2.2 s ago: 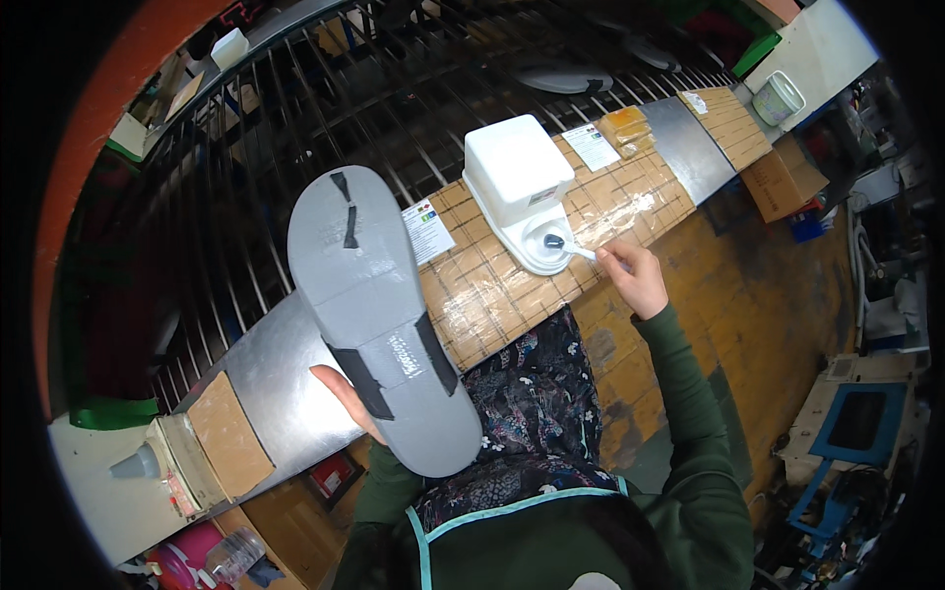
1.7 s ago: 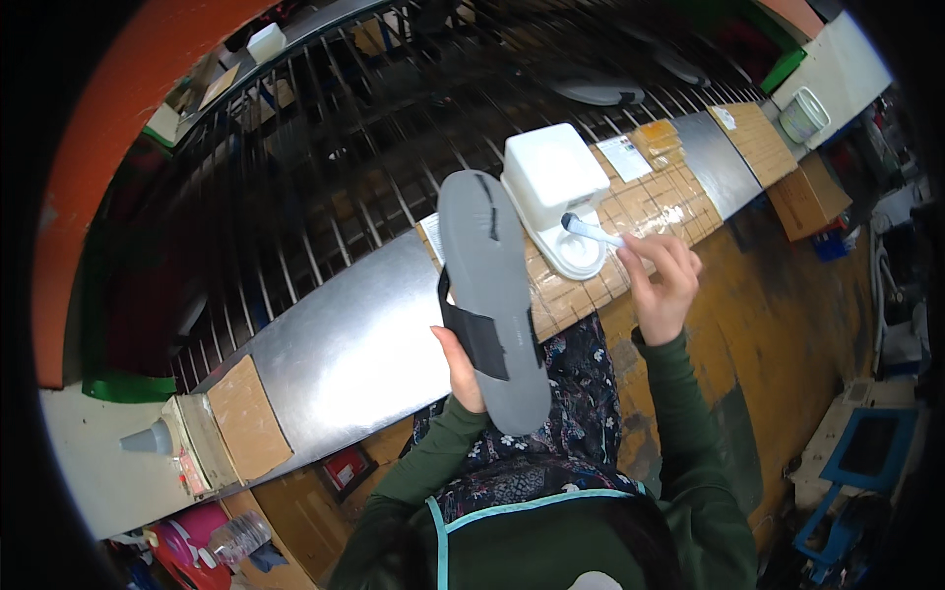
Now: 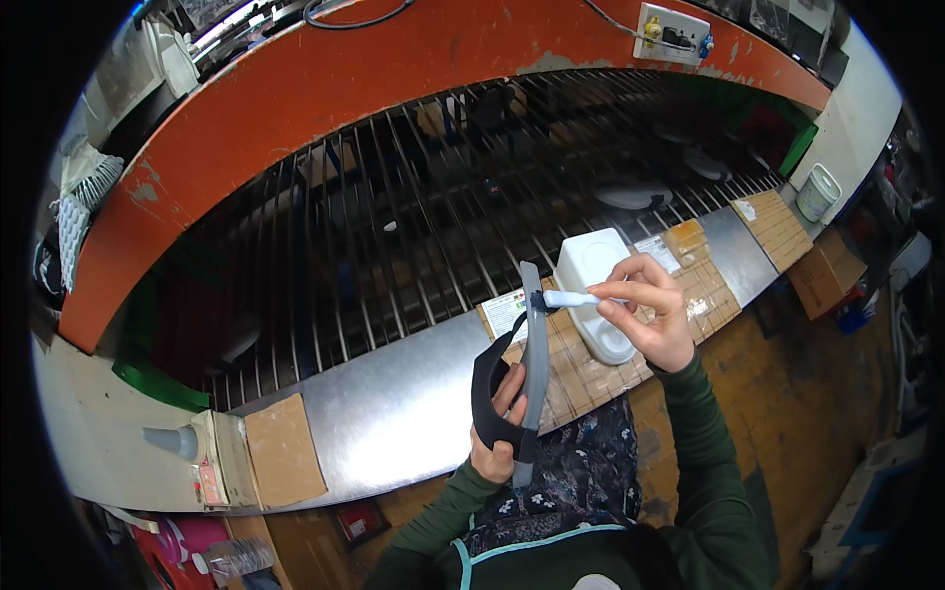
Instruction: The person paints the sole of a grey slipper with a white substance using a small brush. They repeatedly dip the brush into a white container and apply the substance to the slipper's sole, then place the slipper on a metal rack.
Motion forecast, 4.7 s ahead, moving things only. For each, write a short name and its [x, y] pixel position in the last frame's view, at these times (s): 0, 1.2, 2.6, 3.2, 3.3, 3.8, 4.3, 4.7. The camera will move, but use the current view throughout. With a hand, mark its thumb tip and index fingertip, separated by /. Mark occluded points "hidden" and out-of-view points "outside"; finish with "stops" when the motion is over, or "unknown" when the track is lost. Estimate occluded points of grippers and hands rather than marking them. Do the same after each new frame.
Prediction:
grey slipper with black strap: [526, 376] [524, 365] [518, 346] [515, 341] [523, 345] [502, 347] [481, 349] [489, 352]
small white brush with dark bristles: [579, 299] [582, 294] [566, 332] [565, 351] [580, 286] [555, 301] [536, 385] [541, 357]
left hand: [500, 444]/[525, 382] [490, 409]/[511, 357] [468, 373]/[504, 321] [452, 363]/[501, 306] [442, 364]/[500, 309] [423, 356]/[471, 313] [438, 364]/[461, 313] [452, 370]/[472, 319]
right hand: [601, 307]/[592, 291] [606, 299]/[600, 282] [586, 335]/[579, 318] [586, 337]/[578, 318] [589, 306]/[584, 286] [564, 323]/[560, 306] [549, 396]/[545, 380] [557, 372]/[555, 353]

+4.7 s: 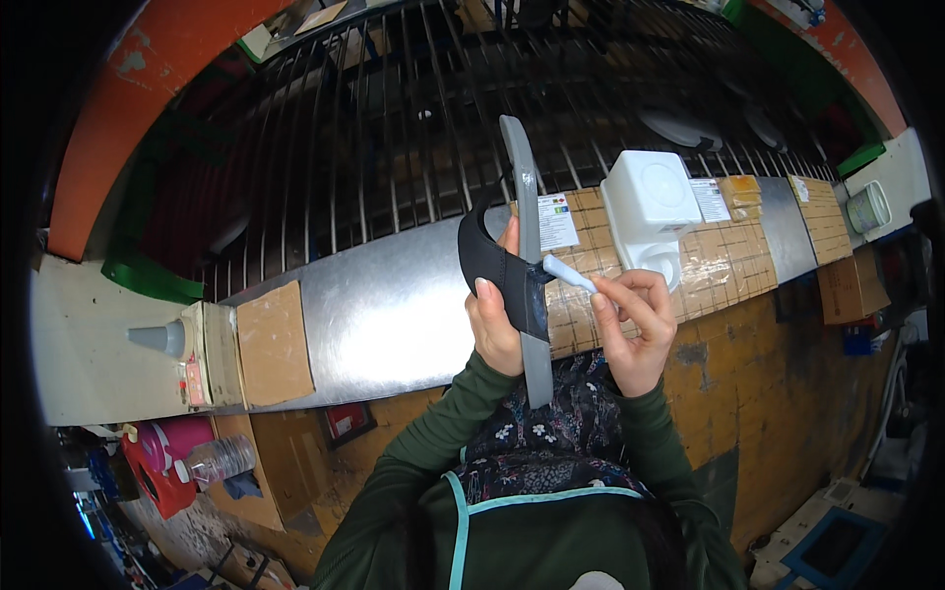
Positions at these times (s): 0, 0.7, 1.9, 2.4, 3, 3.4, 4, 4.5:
grey slipper with black strap: [523, 263] [530, 259] [562, 221] [467, 245] [430, 232] [462, 252] [517, 239] [532, 210]
small white brush with dark bristles: [579, 280] [587, 293] [590, 281] [683, 292] [666, 277] [673, 282] [677, 290] [630, 301]
left hand: [477, 277]/[507, 221] [485, 270]/[512, 214] [476, 204]/[544, 180] [379, 230]/[446, 196] [447, 243]/[433, 192] [453, 274]/[415, 208] [546, 275]/[474, 179] [576, 321]/[492, 158]
right hand: [592, 301]/[595, 278] [603, 304]/[603, 284] [605, 293]/[611, 266] [686, 301]/[686, 296] [662, 280]/[668, 281] [674, 287]/[678, 287] [682, 293]/[672, 295] [639, 312]/[638, 290]

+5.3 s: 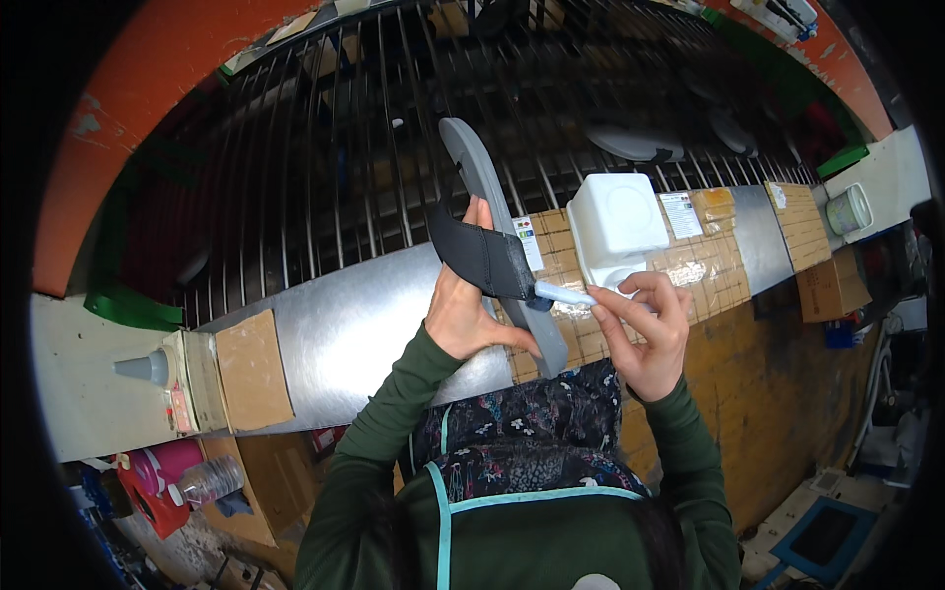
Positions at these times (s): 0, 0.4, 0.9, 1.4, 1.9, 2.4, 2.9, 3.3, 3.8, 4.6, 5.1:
grey slipper with black strap: [499, 248] [506, 245] [507, 240] [508, 242] [497, 228] [495, 223] [504, 221] [514, 213] [517, 217] [538, 274] [549, 290]
small white brush with dark bristles: [576, 298] [577, 290] [579, 289] [579, 293] [580, 298] [579, 298] [590, 294] [598, 279] [590, 248] [569, 231] [573, 229]
left hand: [533, 362]/[477, 202] [531, 365]/[486, 198] [528, 362]/[492, 190] [522, 360]/[491, 181] [515, 346]/[476, 163] [512, 326]/[471, 155] [531, 298]/[472, 148] [532, 239]/[488, 149] [493, 205]/[524, 196] [480, 220]/[553, 238] [488, 225]/[569, 244]
right hand: [597, 312]/[596, 289] [596, 303]/[597, 279] [602, 298]/[599, 278] [602, 300]/[598, 282] [598, 304]/[596, 284] [602, 303]/[597, 284] [608, 301]/[605, 281] [615, 286]/[613, 265] [611, 255]/[607, 231] [593, 233]/[582, 210] [597, 234]/[587, 213]

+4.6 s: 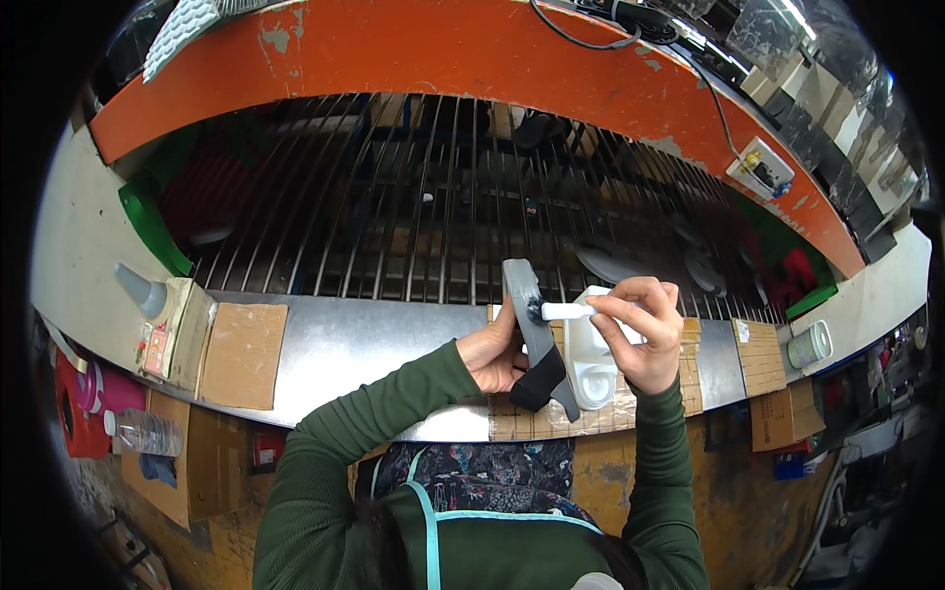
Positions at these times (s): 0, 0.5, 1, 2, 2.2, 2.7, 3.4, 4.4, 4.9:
grey slipper with black strap: [539, 347] [543, 362] [544, 367] [548, 369] [545, 371] [549, 388] [544, 388] [538, 391] [529, 396]
small white brush with dark bristles: [579, 311] [580, 313] [580, 321] [583, 344] [582, 348] [585, 299] [581, 331] [567, 338] [555, 319]
left hand: [510, 293]/[556, 323] [512, 299]/[566, 331] [510, 298]/[576, 336] [516, 293]/[570, 352] [514, 294]/[571, 349] [529, 310]/[576, 359] [523, 312]/[568, 359] [531, 348]/[560, 353] [521, 336]/[556, 345]
right hand: [593, 317]/[592, 298] [595, 321]/[593, 303] [594, 326]/[593, 310] [594, 346]/[595, 331] [596, 350]/[595, 336] [600, 308]/[600, 293] [596, 335]/[593, 320] [581, 339]/[580, 321] [578, 332]/[579, 312]

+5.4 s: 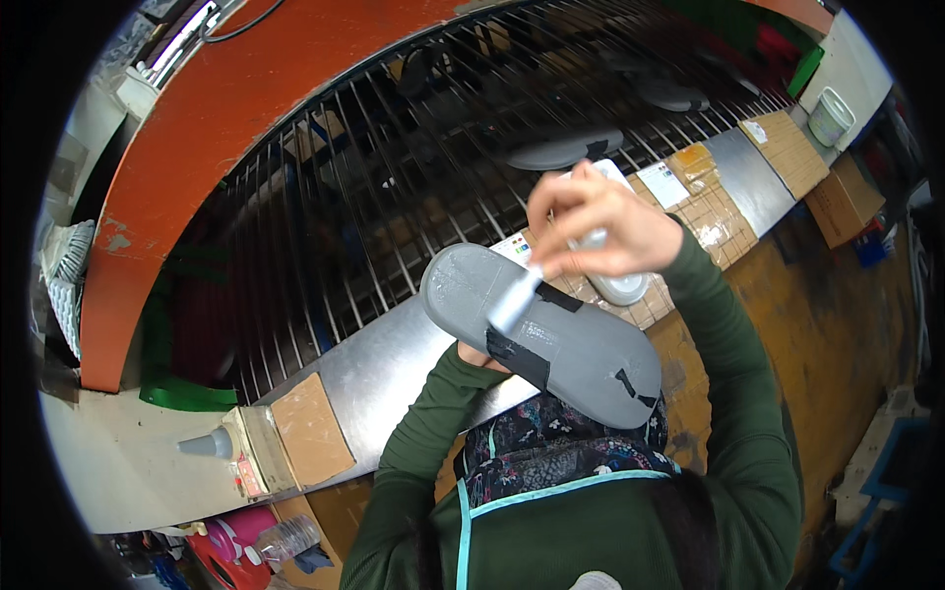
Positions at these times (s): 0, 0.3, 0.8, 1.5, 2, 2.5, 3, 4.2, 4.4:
grey slipper with black strap: [540, 335] [500, 322] [499, 268] [460, 311] [475, 296] [525, 277] [530, 290] stops
small white brush with dark bristles: [523, 291] [614, 270] [663, 310] [653, 287] [653, 290] [612, 292] [567, 283] [572, 254] [570, 258]
left hand: [502, 270]/[546, 258] [414, 283]/[462, 255] [402, 309]/[444, 256] [419, 345]/[414, 302] [449, 322]/[436, 293] [519, 316]/[504, 289] [536, 335]/[522, 308] [530, 343]/[516, 320] [529, 340]/[515, 315]
right hand: [547, 278]/[536, 260] [637, 283]/[621, 264] [616, 324]/[622, 261] [663, 293]/[666, 289] [663, 291]/[664, 299] [620, 305]/[621, 284] [583, 298]/[581, 282] [588, 265]/[590, 243] [592, 268]/[592, 247]

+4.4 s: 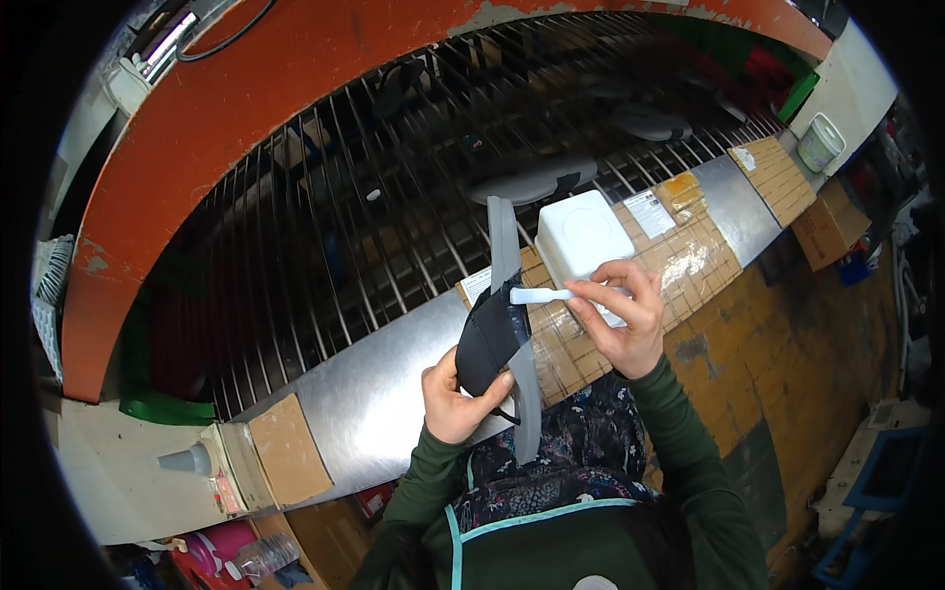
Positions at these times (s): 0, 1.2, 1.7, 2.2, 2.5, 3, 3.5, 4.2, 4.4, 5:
grey slipper with black strap: [508, 327] [497, 318] [490, 310] [484, 299] [476, 290] [465, 281] [483, 302] [444, 283] [451, 284] [466, 279]
small white brush with dark bristles: [552, 295] [551, 319] [552, 324] [551, 329] [549, 337] [545, 354] [547, 345] [563, 334] [556, 316] [557, 301]
left hand: [508, 375]/[494, 349] [494, 366]/[480, 330] [487, 357]/[472, 320] [482, 339]/[463, 308] [473, 327]/[453, 298] [459, 314]/[442, 290] [482, 338]/[443, 272] [480, 323]/[433, 294] [488, 331]/[440, 297] [498, 338]/[454, 297]
right hand: [574, 305]/[575, 284] [572, 323]/[571, 303] [570, 328]/[567, 308] [570, 331]/[566, 313] [563, 339]/[562, 319] [563, 358]/[561, 337] [558, 339]/[551, 320] [575, 342]/[570, 325] [571, 323]/[567, 305] [574, 307]/[570, 288]

